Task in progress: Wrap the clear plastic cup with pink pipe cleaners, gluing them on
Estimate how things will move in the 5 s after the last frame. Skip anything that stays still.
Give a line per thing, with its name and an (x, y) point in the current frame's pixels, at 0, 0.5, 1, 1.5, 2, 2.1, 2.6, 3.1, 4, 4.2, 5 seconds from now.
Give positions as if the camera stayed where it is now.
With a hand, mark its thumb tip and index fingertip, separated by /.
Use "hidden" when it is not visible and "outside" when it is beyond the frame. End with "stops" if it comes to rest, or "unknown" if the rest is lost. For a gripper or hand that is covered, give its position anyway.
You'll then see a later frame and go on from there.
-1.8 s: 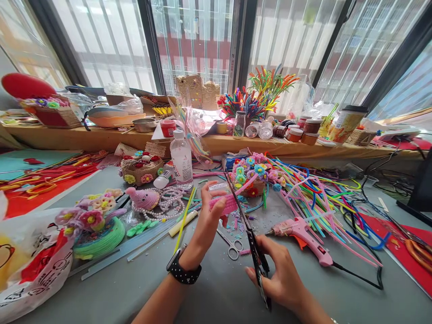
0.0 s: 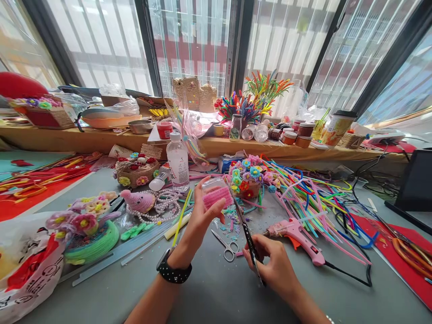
clear plastic cup partly covered in pink pipe cleaners: (217, 193) (223, 203) (240, 220) (243, 212) (229, 194) (217, 188) (189, 179) (189, 178) (214, 187) (223, 197) (238, 212)
large black-handled scissors: (248, 237) (217, 260) (221, 258) stops
short pink pipe cleaner piece: (250, 203) (250, 203) (250, 203) (250, 203) (250, 203) (250, 203) (250, 203) (252, 202) (248, 193) (255, 203) (251, 224)
left hand: (224, 199)/(210, 178) (219, 201)/(222, 185) (241, 217)/(245, 205) (251, 228)/(244, 200) (236, 205)/(226, 191) (222, 193)/(219, 188) (170, 181)/(202, 184) (173, 183)/(198, 183) (215, 192)/(217, 188) (226, 198)/(228, 191) (243, 212)/(241, 197)
right hand: (245, 253)/(248, 258) (221, 281)/(224, 268) (249, 231)/(245, 206) (271, 211)/(256, 214) (268, 208)/(259, 207) (265, 211)/(261, 216) (250, 219)/(245, 220) (258, 204)/(255, 203) (250, 195)/(247, 195) (254, 199)/(253, 191) (254, 209)/(253, 206)

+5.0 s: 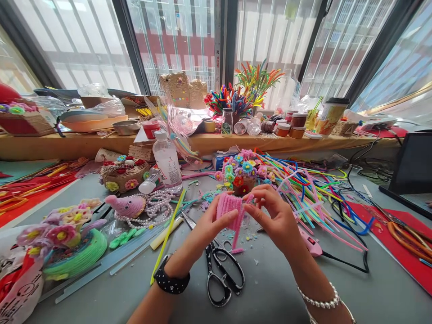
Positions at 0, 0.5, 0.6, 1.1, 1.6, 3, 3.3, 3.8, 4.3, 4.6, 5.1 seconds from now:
left hand: (235, 210)/(234, 194) (244, 224)/(233, 195) (245, 223)/(233, 195) (243, 220)/(227, 186) (243, 217)/(225, 184) (243, 236)/(231, 187) (244, 235)/(233, 189) (238, 216)/(230, 189) (242, 220)/(229, 192) (243, 221)/(222, 193) (241, 236)/(219, 188)
right hand: (246, 206)/(245, 203) (244, 207)/(245, 195) (244, 207)/(247, 189) (242, 205)/(240, 193) (246, 207)/(242, 195) (244, 218)/(246, 221) (242, 211)/(244, 215) (250, 202)/(248, 206) (244, 208)/(240, 199) (247, 208)/(236, 190) (250, 224)/(231, 188)

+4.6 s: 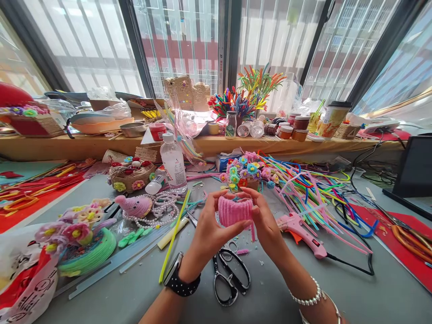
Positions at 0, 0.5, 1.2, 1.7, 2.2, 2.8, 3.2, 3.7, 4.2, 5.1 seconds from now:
clear plastic cup partly covered in pink pipe cleaners: (236, 210) (235, 210) (235, 205) (242, 208) (228, 196) (226, 194) (229, 196) (238, 201) stops
short pink pipe cleaner piece: (252, 221) (251, 221) (245, 215) (252, 206) (231, 183) (230, 184) (234, 185) (243, 193) stops
pink hot glue gun: (294, 225) (294, 225) (294, 225) (294, 225) (294, 225) (297, 223) (299, 177) (296, 187) (292, 188) (290, 190)
left hand: (250, 220)/(229, 193) (248, 235)/(227, 188) (235, 207)/(230, 190) (241, 210)/(235, 193) (222, 193)/(226, 184) (222, 195)/(219, 184) (223, 193)/(225, 188) (236, 201)/(228, 190) stops
right hand: (254, 207)/(242, 190) (258, 223)/(238, 188) (249, 218)/(244, 186) (258, 200)/(250, 191) (289, 209)/(288, 213) (295, 232)/(299, 231) (288, 193)/(303, 182) (283, 200)/(299, 191) (280, 202)/(298, 193) (282, 203)/(297, 197)

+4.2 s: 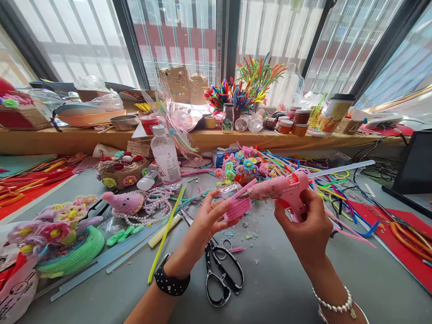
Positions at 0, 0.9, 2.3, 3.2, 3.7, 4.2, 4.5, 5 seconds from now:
short pink pipe cleaner piece: (241, 192) (240, 192) (238, 189) (238, 189) (238, 189) (237, 188) (234, 186) (246, 196)
pink hot glue gun: (289, 188) (288, 190) (293, 189) (300, 187) (300, 187) (299, 183) (287, 202) (299, 221)
right hand: (276, 201)/(295, 191) (279, 201)/(294, 195) (286, 200)/(296, 198) (293, 199)/(301, 195) (295, 198)/(303, 195) (289, 195)/(302, 188) (284, 210)/(291, 217) (280, 196)/(274, 193)

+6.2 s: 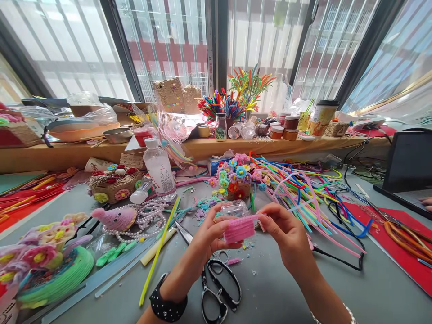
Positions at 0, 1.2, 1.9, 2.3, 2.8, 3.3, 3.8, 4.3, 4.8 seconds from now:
clear plastic cup partly covered in pink pipe cleaners: (237, 221) (229, 228) (234, 226) (232, 226) (237, 236) (238, 238) (239, 245) (239, 246) (236, 233)
short pink pipe cleaner piece: (246, 220) (234, 235) (237, 239) (235, 239) (242, 251) (245, 247) (246, 253) (246, 253) (244, 249)
left hand: (231, 221)/(230, 206) (221, 213)/(233, 211) (238, 236)/(240, 214) (240, 239)/(231, 204) (247, 256)/(236, 211) (253, 273)/(237, 210) (249, 285)/(242, 215) (250, 283)/(243, 215) (248, 249)/(236, 209)
right hand: (261, 218)/(260, 218) (246, 262)/(247, 207) (241, 242)/(247, 217) (237, 247)/(245, 218) (248, 229)/(252, 236) (249, 224)/(252, 236) (245, 230)/(252, 243) (243, 230)/(250, 243) (248, 228)/(247, 234)

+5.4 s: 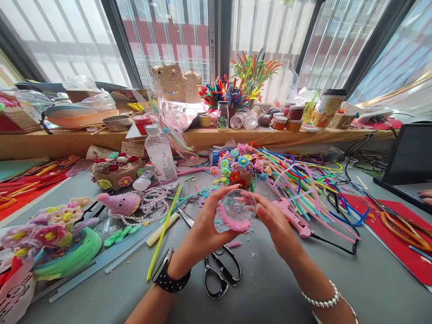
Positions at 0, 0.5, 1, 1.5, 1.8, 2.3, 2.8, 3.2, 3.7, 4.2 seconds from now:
clear plastic cup partly covered in pink pipe cleaners: (237, 211) (243, 204) (246, 201) (246, 201) (242, 203) (242, 204) (238, 203) (240, 204) (240, 207) (233, 202)
short pink pipe cleaner piece: (248, 225) (254, 216) (257, 215) (256, 215) (254, 213) (250, 209) (246, 205) (247, 202) (247, 201) (239, 191)
left hand: (244, 229)/(236, 190) (249, 233)/(241, 196) (222, 206)/(219, 210) (232, 211)/(238, 204) (248, 224)/(249, 220) (248, 225)/(249, 221) (228, 201)/(227, 202) (230, 206)/(224, 192) (234, 213)/(230, 201) (227, 202)/(222, 196)
right hand: (255, 206)/(242, 194) (255, 201)/(252, 191) (260, 196)/(254, 191) (258, 197)/(253, 191) (253, 202)/(252, 193) (251, 203)/(252, 195) (243, 233)/(247, 187) (242, 221)/(248, 189) (241, 221)/(243, 192) (241, 218)/(242, 193)

